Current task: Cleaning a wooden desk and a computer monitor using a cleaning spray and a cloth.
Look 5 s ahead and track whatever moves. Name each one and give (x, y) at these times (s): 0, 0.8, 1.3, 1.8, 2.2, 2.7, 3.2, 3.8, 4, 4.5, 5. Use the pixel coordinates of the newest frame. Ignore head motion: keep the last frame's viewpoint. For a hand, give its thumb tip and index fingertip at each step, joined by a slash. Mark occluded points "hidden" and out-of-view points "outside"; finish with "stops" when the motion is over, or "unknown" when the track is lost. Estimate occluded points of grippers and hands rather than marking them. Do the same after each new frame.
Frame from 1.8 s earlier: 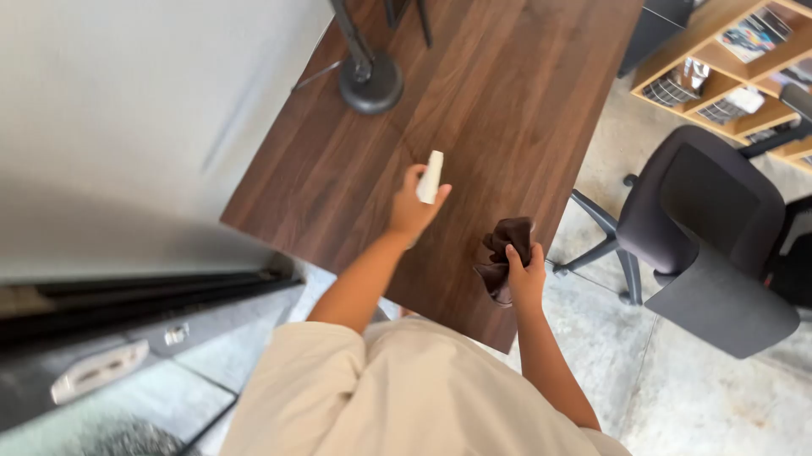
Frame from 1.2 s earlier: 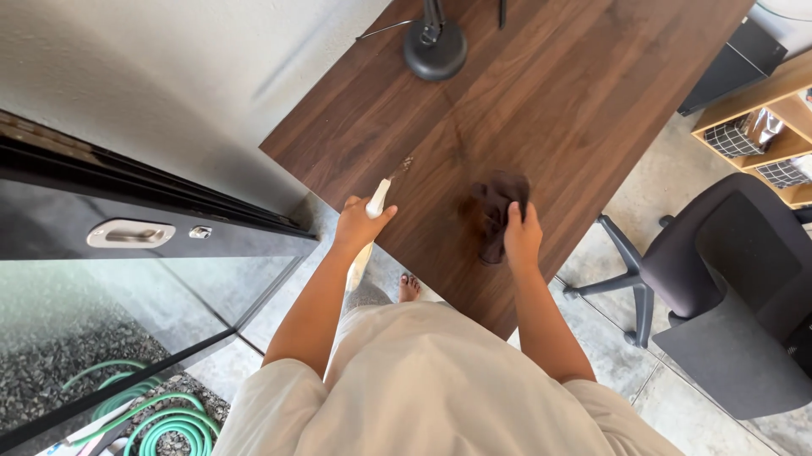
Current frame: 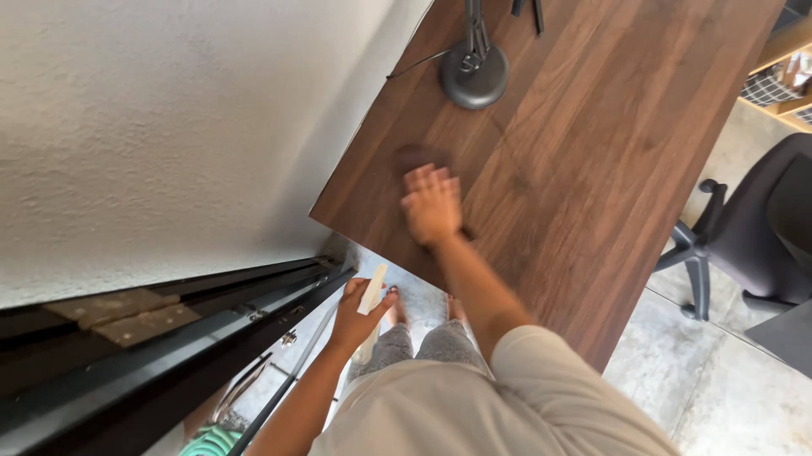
clear spray bottle with white trigger: (369, 313) (355, 295) (371, 231) (359, 236) (330, 259) (315, 280) (320, 279) (343, 275) (353, 272) (370, 274) (382, 258)
dark brown cleaning cloth: (428, 184) (376, 232) (513, 234) (506, 190) (346, 195) (370, 75) (349, 99) (334, 210) (497, 178) (385, 125) (506, 208)
left hand: (394, 297)/(384, 287) (376, 279)/(359, 268) (391, 228)/(368, 225) (377, 220)/(358, 220) (342, 239)/(326, 233) (331, 269)/(317, 261) (336, 267)/(320, 258) (361, 271)/(346, 258) (372, 267)/(357, 256) (392, 270)/(377, 259) (406, 250)/(392, 236)
right hand: (415, 202)/(422, 176) (374, 251)/(360, 228) (495, 238)/(502, 214) (489, 191)/(497, 169) (347, 221)/(333, 199) (345, 78)/(357, 57) (331, 128)/(332, 99) (340, 238)/(321, 219) (487, 195)/(491, 170) (379, 154)/(375, 124) (474, 223)/(490, 198)

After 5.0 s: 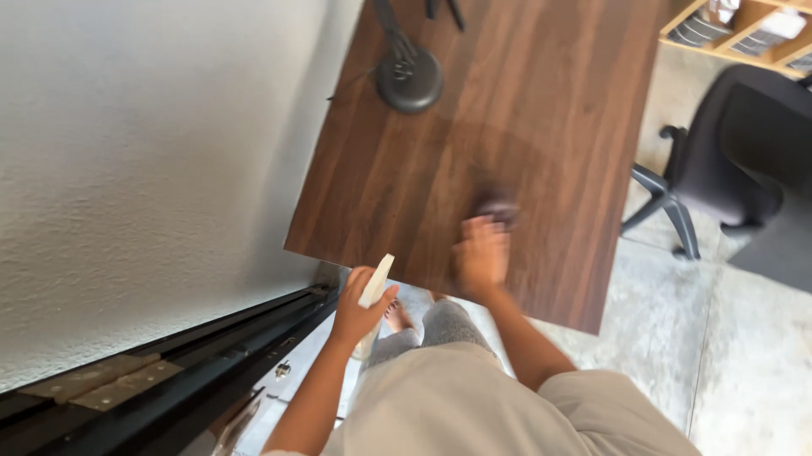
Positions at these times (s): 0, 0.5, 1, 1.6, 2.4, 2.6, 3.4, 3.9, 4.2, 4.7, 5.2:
clear spray bottle with white trigger: (372, 301) (456, 269) (525, 283) (450, 372) (493, 289) (535, 272) (627, 254) (635, 286) (646, 268) (653, 245) (675, 207)
dark brown cleaning cloth: (488, 228) (613, 270) (624, 265) (599, 221) (634, 266) (648, 217) (624, 282) (629, 203) (602, 190) (586, 186) (648, 47)
left hand: (396, 289)/(379, 276) (481, 267)/(458, 265) (546, 286)/(522, 281) (463, 354)/(449, 347) (516, 282)/(504, 268) (559, 268)/(548, 256) (642, 240)/(624, 228) (649, 272)/(634, 260) (660, 250)/(640, 244) (650, 228)/(637, 223) (677, 183)/(656, 182)
right hand: (459, 247)/(472, 220) (594, 277)/(613, 259) (611, 278)/(617, 259) (580, 224)/(594, 203) (610, 278)/(629, 256) (631, 215)/(653, 195) (627, 249)/(619, 250) (611, 227)/(620, 195) (609, 209)/(593, 192) (615, 214)/(584, 202) (637, 55)/(635, 34)

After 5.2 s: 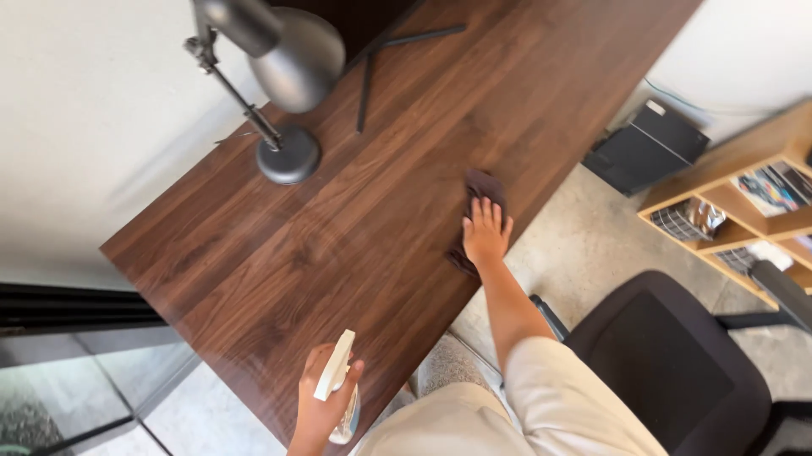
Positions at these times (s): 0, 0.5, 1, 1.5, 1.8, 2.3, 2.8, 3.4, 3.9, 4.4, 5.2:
clear spray bottle with white trigger: (340, 386) (410, 250) (429, 226) (405, 282) (394, 318) (394, 339) (406, 332) (400, 330) (389, 293) (414, 295) (460, 337)
dark brown cleaning cloth: (481, 215) (502, 140) (546, 91) (422, 202) (464, 107) (309, 203) (346, 175) (355, 167) (477, 164) (458, 133) (329, 195)
left hand: (359, 363)/(349, 351) (433, 205)/(413, 213) (450, 178)/(434, 187) (411, 234)/(396, 235) (389, 282)/(378, 282) (389, 310)/(376, 308) (398, 307)/(380, 305) (394, 305)/(379, 303) (394, 275)/(384, 288) (422, 271)/(412, 284) (445, 310)/(439, 321)
right hand: (466, 218)/(476, 198) (495, 157)/(495, 136) (526, 91)/(536, 73) (437, 220)/(422, 202) (435, 116)/(446, 94) (317, 215)/(304, 200) (334, 180)/(325, 166) (351, 180)/(340, 161) (472, 178)/(464, 158) (442, 146)/(442, 120) (339, 221)/(320, 198)

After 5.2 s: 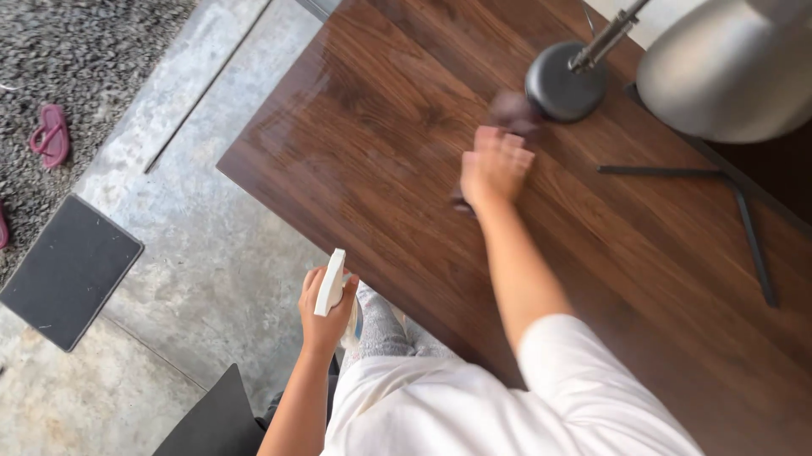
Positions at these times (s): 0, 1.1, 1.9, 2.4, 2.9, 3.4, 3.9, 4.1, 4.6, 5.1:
clear spray bottle with white trigger: (336, 294) (324, 178) (329, 174) (329, 174) (329, 174) (329, 174) (333, 171) (349, 178) (381, 170) (362, 178)
dark brown cleaning cloth: (502, 139) (430, 209) (484, 264) (536, 269) (539, 277) (490, 256) (483, 244) (488, 249) (491, 251) (494, 257)
left hand: (355, 279)/(344, 272) (339, 186)/(319, 171) (324, 225)/(288, 220) (490, 241)/(471, 208) (490, 237)/(498, 233) (408, 276)/(405, 262) (353, 194)/(319, 150) (359, 189)/(351, 151) (404, 184)/(386, 169) (403, 164)/(383, 164)
right hand: (470, 154)/(499, 129) (442, 224)/(461, 220) (511, 273)/(516, 220) (610, 293)/(621, 276) (605, 295)/(620, 297) (473, 300)/(473, 271) (456, 262)/(451, 235) (458, 264)/(460, 236) (464, 256)/(468, 230) (469, 261)/(472, 234)

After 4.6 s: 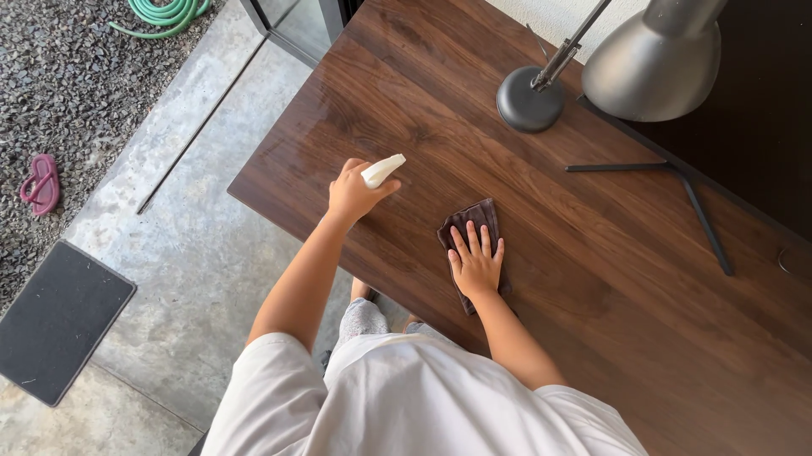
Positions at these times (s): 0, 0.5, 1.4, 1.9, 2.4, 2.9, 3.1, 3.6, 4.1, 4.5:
clear spray bottle with white trigger: (372, 181) (355, 189) (305, 191) (314, 202) (329, 222) (325, 197) (320, 181) (283, 218) (281, 226) (268, 229)
dark brown cleaning cloth: (473, 244) (476, 250) (446, 67) (427, 47) (330, 83) (382, 11) (373, 127) (494, 236) (497, 232) (456, 154)
left hand: (396, 185)/(380, 173) (394, 168)/(377, 169) (312, 158)/(304, 140) (315, 172)/(312, 158) (325, 197)/(322, 197) (317, 153)/(322, 149) (321, 146)/(308, 127) (311, 188)/(285, 191) (290, 200)/(273, 212) (264, 199)/(251, 201)
right hand: (450, 251)/(452, 228) (454, 254)/(456, 231) (429, 73)/(436, 50) (405, 65)/(406, 42) (316, 105)/(304, 87) (360, 37)/(356, 12) (356, 149)/(350, 125) (466, 245)/(473, 219) (475, 235)/(479, 211) (432, 148)/(446, 129)

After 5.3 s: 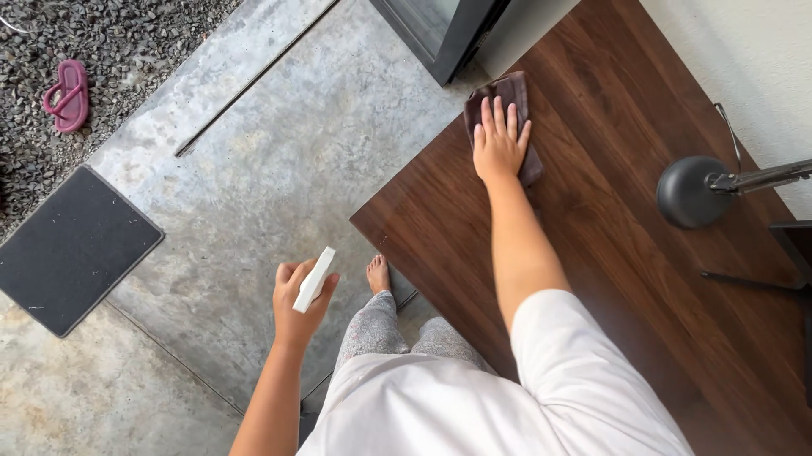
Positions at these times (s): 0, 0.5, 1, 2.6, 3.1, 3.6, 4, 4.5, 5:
clear spray bottle with white trigger: (311, 284) (306, 277) (340, 249) hidden (425, 199) (446, 195) stops
dark brown cleaning cloth: (502, 124) (436, 155) (443, 279) (656, 43) (566, 209) (699, 242) (699, 245) (692, 227) (685, 234)
left hand: (337, 276)/(323, 262) (332, 273)/(319, 259) (363, 246)/(354, 231) unknown
right hand: (478, 127)/(486, 98) (411, 167)/(406, 148) (420, 303)/(411, 280) (615, 37)/(626, 18) (541, 214)/(551, 191) (696, 211)/(707, 202) (680, 216)/(687, 207) (677, 205)/(689, 193) (711, 211)/(729, 201)

